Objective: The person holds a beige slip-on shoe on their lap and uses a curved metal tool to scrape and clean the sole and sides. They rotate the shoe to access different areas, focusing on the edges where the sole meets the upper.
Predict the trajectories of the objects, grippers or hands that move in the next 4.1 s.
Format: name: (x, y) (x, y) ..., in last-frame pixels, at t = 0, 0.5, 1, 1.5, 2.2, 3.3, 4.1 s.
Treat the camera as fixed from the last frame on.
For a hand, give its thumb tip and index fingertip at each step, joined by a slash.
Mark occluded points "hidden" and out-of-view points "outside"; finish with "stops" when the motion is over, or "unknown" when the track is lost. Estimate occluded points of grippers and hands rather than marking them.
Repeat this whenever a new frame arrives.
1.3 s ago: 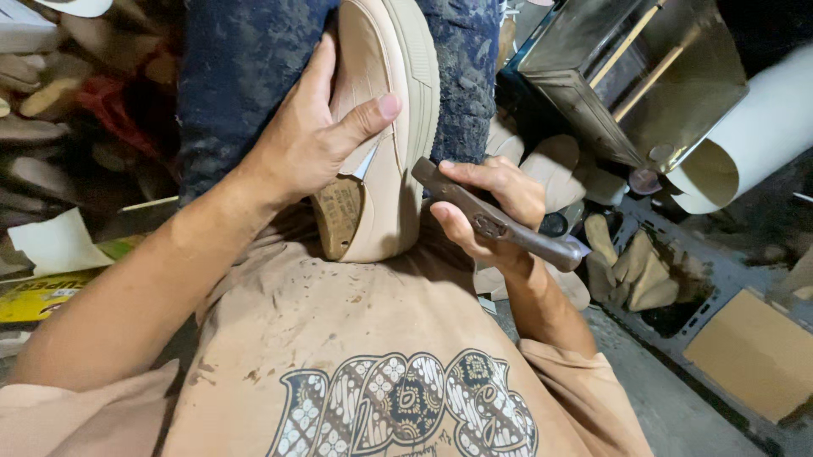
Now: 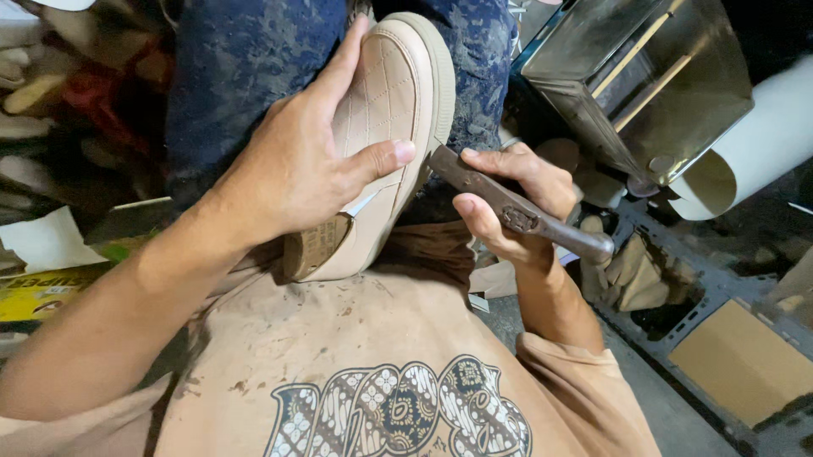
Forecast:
beige slip-on shoe: (375, 150) (384, 145) (383, 133) (385, 139) (383, 142) (329, 128) (362, 103)
dark metal hammer-like tool: (518, 209) (539, 197) (556, 146) (553, 172) (574, 158) (580, 203) (554, 193)
left hand: (410, 161)/(364, 21) (417, 165)/(373, 24) (417, 166)/(375, 27) (418, 167)/(379, 22) (419, 173)/(377, 26) (391, 200)/(432, 34) (447, 172)/outside
right hand: (463, 204)/(475, 165) (472, 193)/(474, 157) (480, 162)/(480, 137) (490, 169)/(498, 129) (503, 162)/(512, 116) (547, 201)/(547, 158) (514, 174)/(535, 135)

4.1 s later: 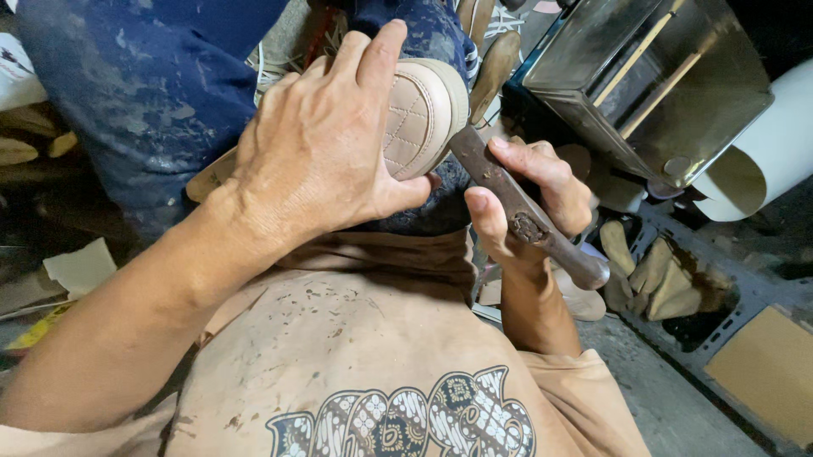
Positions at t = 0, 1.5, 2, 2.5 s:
beige slip-on shoe: (337, 137) (323, 125) (318, 131) (317, 139)
dark metal hammer-like tool: (525, 213) (545, 229) (546, 222) (604, 194)
left hand: (427, 194)/(397, 37) (430, 191)/(422, 61) (426, 200)/(427, 58) (426, 200)/(430, 55)
right hand: (482, 197)/(504, 156) (497, 214)/(519, 171) (493, 200)/(511, 168) (530, 196)/(530, 151)

